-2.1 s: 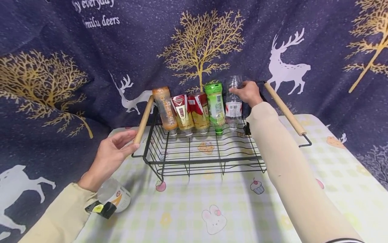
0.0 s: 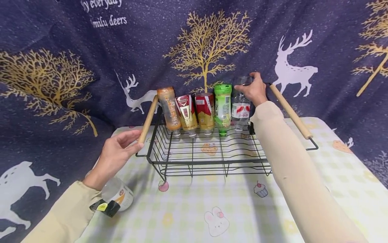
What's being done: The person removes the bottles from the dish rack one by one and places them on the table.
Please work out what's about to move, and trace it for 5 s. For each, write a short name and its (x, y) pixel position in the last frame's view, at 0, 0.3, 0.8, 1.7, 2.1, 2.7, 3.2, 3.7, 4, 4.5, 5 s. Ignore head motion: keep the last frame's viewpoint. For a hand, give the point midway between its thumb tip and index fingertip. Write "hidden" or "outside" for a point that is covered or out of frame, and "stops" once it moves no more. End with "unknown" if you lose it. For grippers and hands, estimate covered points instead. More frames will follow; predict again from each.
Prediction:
clear water bottle with red and white label: (241, 103) (242, 103) (246, 100) (253, 102) (256, 101) (261, 96) (265, 95) (262, 101) (264, 110) (258, 117) (249, 122)
left hand: (140, 138) (140, 137) (141, 137) (140, 134) (141, 131) (145, 128) (148, 128) (148, 128) (149, 128) (149, 127) (157, 128)
right hand: (244, 79) (245, 79) (249, 74) (259, 75) (265, 73) (275, 67) (281, 67) (285, 84) (285, 90) (285, 102) (281, 109)

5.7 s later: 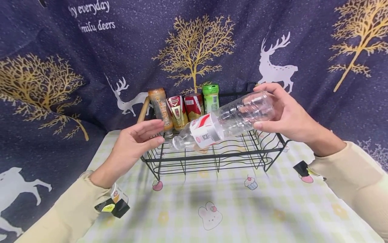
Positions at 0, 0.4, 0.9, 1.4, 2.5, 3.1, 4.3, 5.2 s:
clear water bottle with red and white label: (225, 122) (219, 122) (214, 122) (213, 123) (196, 129) (188, 135) (175, 147) (162, 158)
left hand: (162, 131) (170, 134) (176, 134) (173, 134) (157, 127) (151, 123) (147, 122) (144, 126)
right hand: (254, 109) (250, 110) (246, 109) (248, 114) (252, 115) (266, 109) (282, 113) (283, 115)

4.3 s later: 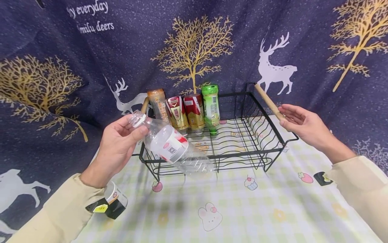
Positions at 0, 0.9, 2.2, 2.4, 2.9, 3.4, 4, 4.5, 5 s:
clear water bottle with red and white label: (174, 148) (161, 159) (154, 170) (154, 175) (150, 179) (145, 186) (142, 192) (143, 194) (144, 195)
left hand: (146, 123) (143, 127) (142, 144) (141, 147) (138, 154) (132, 163) (131, 173) (132, 178) (133, 180)

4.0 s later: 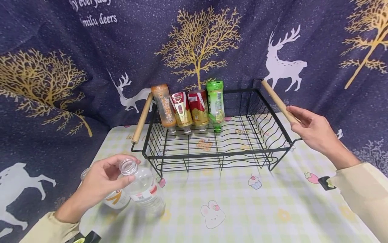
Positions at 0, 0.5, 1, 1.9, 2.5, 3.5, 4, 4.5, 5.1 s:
left hand: (134, 170) (135, 175) (136, 177) (140, 178) (138, 172) (133, 134) (138, 132) (135, 135) (134, 136)
right hand: (290, 114) (291, 114) (291, 114) (290, 115) (290, 115) (290, 115) (290, 116) (291, 113) (288, 96)

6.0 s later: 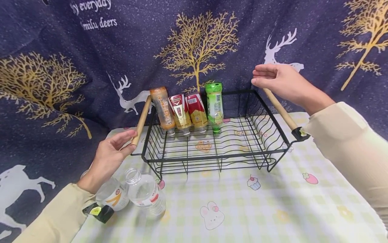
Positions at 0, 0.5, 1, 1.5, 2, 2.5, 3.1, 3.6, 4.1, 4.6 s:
green tea bottle: (215, 107) (215, 107) (215, 107) (215, 107) (215, 107) (214, 107) (214, 107) (218, 105) (221, 98) (224, 95)
right hand: (253, 71) (245, 67) (234, 73) (230, 78) (225, 82) (219, 86) (215, 91) (221, 87) (224, 82) (229, 77)

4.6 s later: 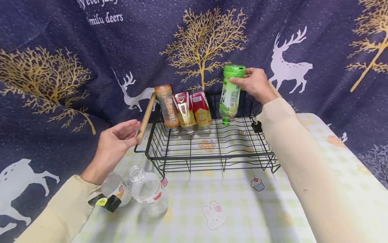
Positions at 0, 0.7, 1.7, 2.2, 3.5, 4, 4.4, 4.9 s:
green tea bottle: (230, 94) (235, 88) (237, 94) (244, 99) (246, 115) (241, 117) (237, 120) (233, 123)
left hand: (138, 129) (138, 118) (147, 117) (149, 117) (160, 122) (169, 127) (178, 133) (187, 139)
right hand: (235, 75) (240, 69) (247, 69) (255, 75) (266, 95) (269, 98) (265, 103) (261, 106)

